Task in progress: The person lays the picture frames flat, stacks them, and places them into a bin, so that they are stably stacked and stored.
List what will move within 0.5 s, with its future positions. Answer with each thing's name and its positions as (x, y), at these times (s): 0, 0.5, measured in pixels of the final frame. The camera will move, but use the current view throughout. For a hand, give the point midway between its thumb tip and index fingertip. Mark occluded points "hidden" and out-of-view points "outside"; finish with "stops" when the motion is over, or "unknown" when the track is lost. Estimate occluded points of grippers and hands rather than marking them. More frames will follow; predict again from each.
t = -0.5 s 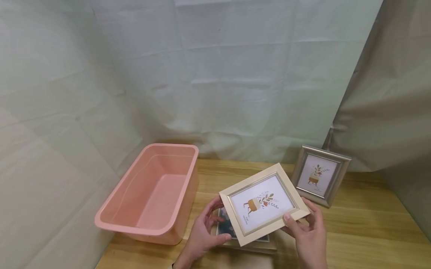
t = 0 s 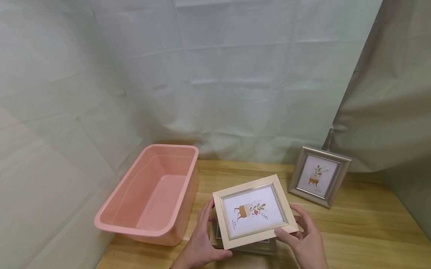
right hand: (274, 219) (270, 230)

